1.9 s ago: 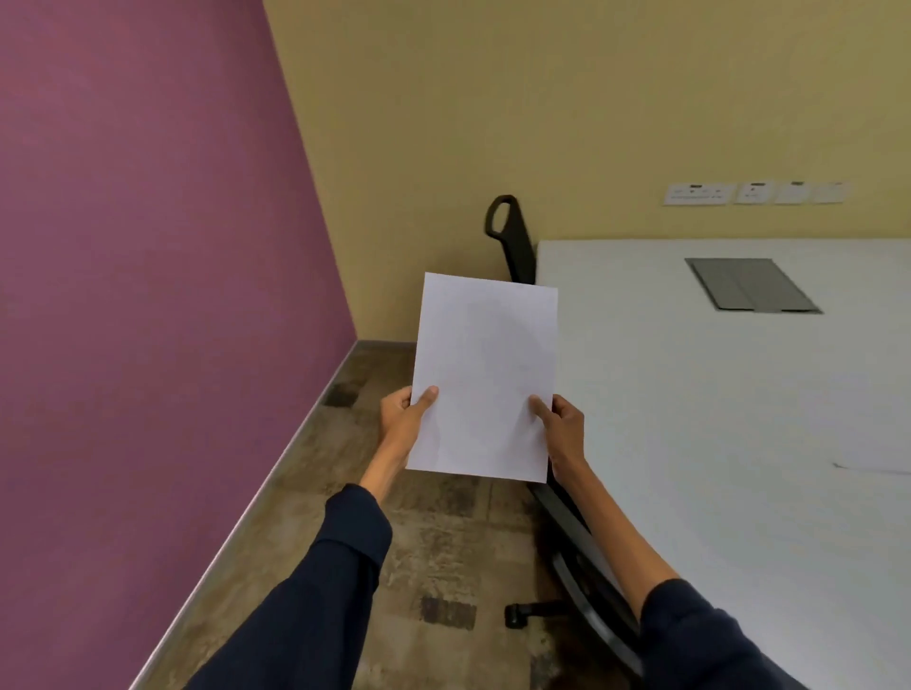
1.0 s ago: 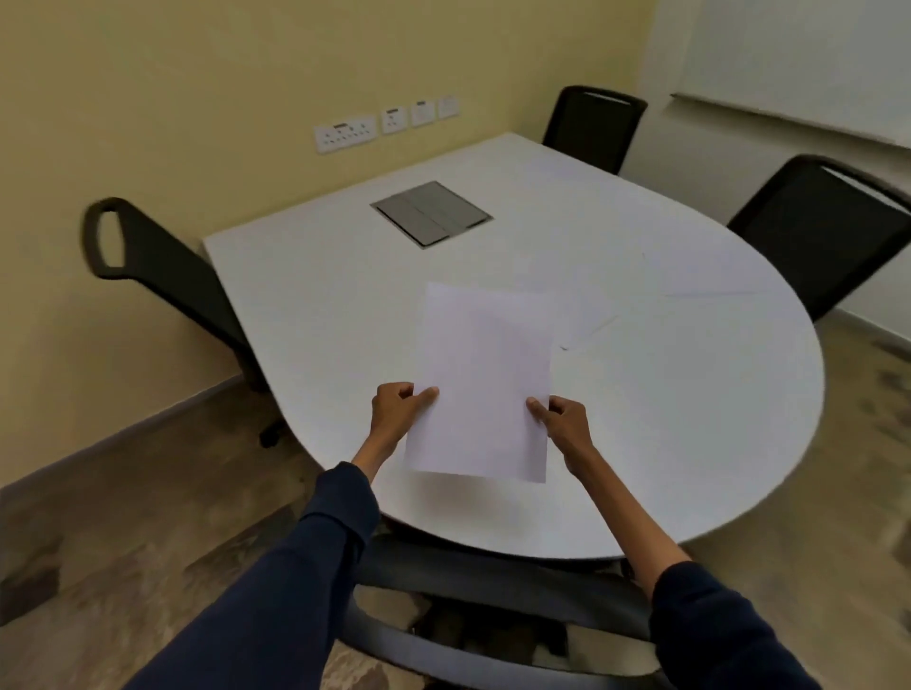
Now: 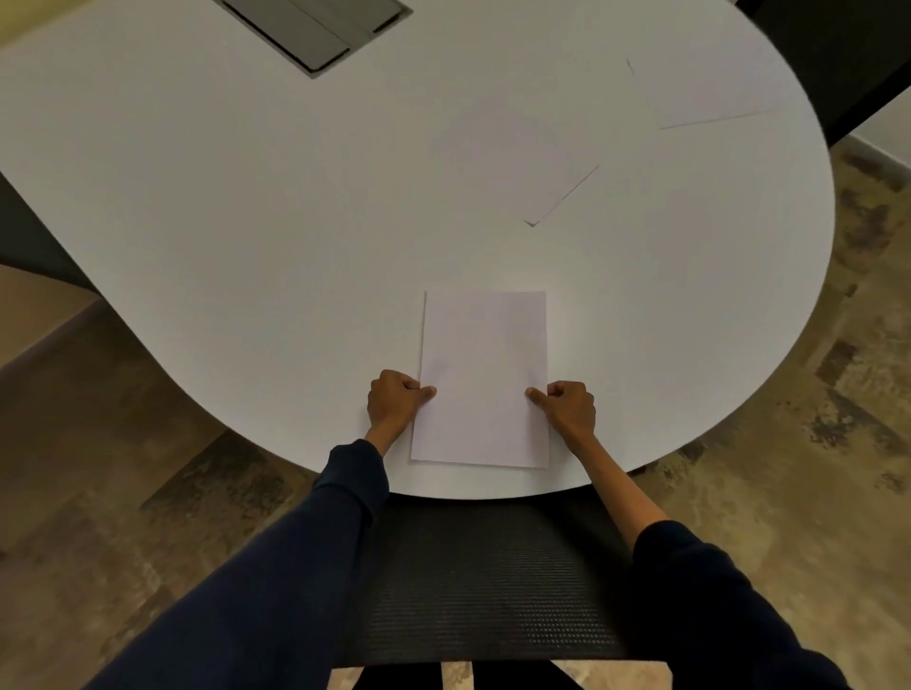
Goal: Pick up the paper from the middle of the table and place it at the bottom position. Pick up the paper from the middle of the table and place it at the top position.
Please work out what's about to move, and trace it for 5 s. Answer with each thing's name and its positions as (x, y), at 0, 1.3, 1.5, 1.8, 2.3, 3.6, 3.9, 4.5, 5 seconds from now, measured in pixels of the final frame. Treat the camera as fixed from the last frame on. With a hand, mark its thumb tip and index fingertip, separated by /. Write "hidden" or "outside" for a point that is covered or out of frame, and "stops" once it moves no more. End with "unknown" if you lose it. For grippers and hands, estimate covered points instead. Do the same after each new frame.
left hand: (434, 391)/(421, 402) (459, 401)/(427, 356) (453, 394)/(420, 351) (443, 373)/(414, 334) (488, 422)/(446, 360) (773, 344)/(715, 326) (728, 252)/(674, 245) (600, 200)/(568, 201) (546, 171)/(514, 187)
right hand: (530, 393)/(555, 408) (493, 405)/(519, 360) (501, 396)/(526, 352) (527, 385)/(551, 346) (668, 407)/(699, 365) (895, 328)/(884, 299) (816, 226)/(808, 205) (677, 131)/(667, 121) (602, 137)/(604, 125)

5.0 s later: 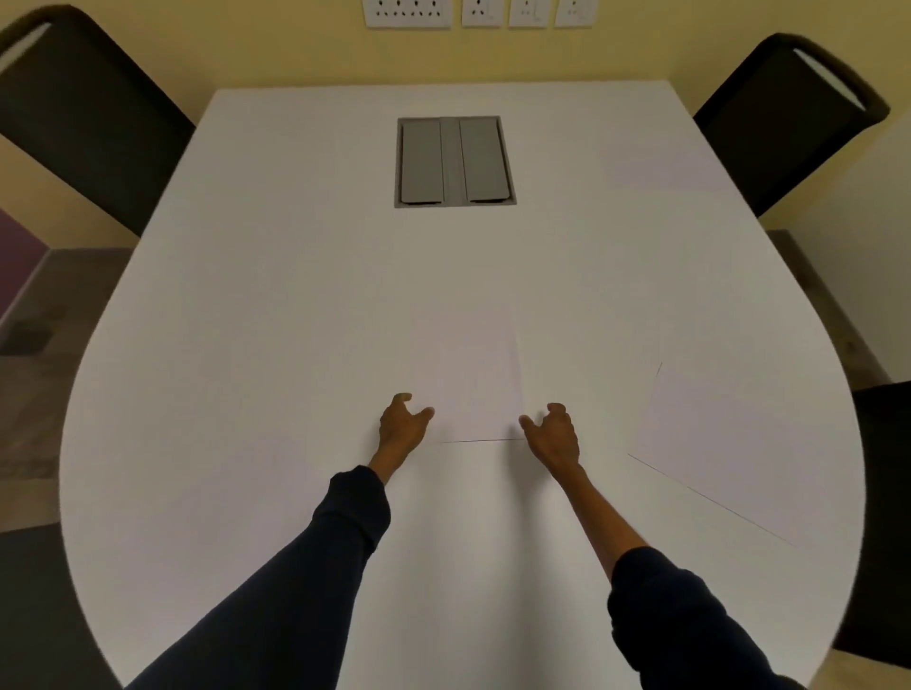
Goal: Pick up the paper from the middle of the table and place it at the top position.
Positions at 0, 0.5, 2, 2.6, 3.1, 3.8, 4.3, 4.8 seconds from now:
white sheet of paper: (470, 376) (470, 368) (360, 391) outside outside outside outside outside
left hand: (432, 408)/(410, 398) (458, 420)/(411, 411) (313, 494)/(296, 469) outside unknown
right hand: (524, 418)/(552, 407) (497, 423)/(527, 418) (417, 431)/(424, 413) outside outside outside outside outside

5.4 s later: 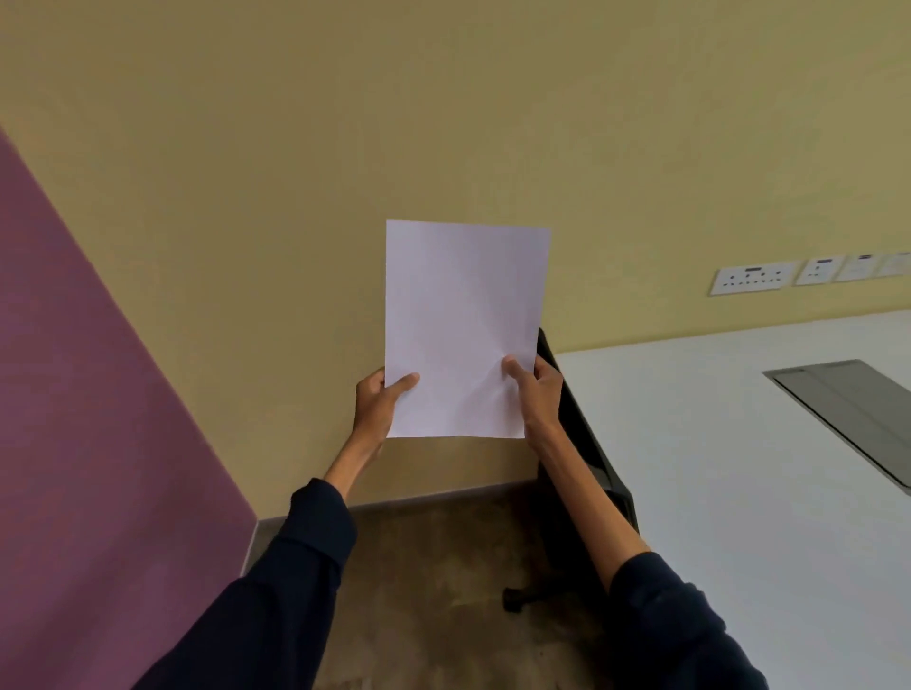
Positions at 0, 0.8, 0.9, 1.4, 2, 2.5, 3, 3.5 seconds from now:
white sheet of paper: (463, 330) (663, 296) (685, 305) (728, 368) (692, 422) (683, 433) stops
left hand: (415, 377)/(413, 367) (610, 305)/(609, 306) (632, 314)/(631, 313) (683, 355)/(678, 358) (656, 405)/(647, 394) (646, 417)/(638, 398) (650, 419)/(649, 408) (646, 432)/(674, 415)
right hand: (506, 365)/(506, 358) (678, 330)/(680, 329) (701, 343)/(705, 342) (740, 401)/(740, 403) (704, 451)/(705, 457) (690, 460)/(704, 473) (691, 462)/(733, 473) (674, 455)/(718, 464)

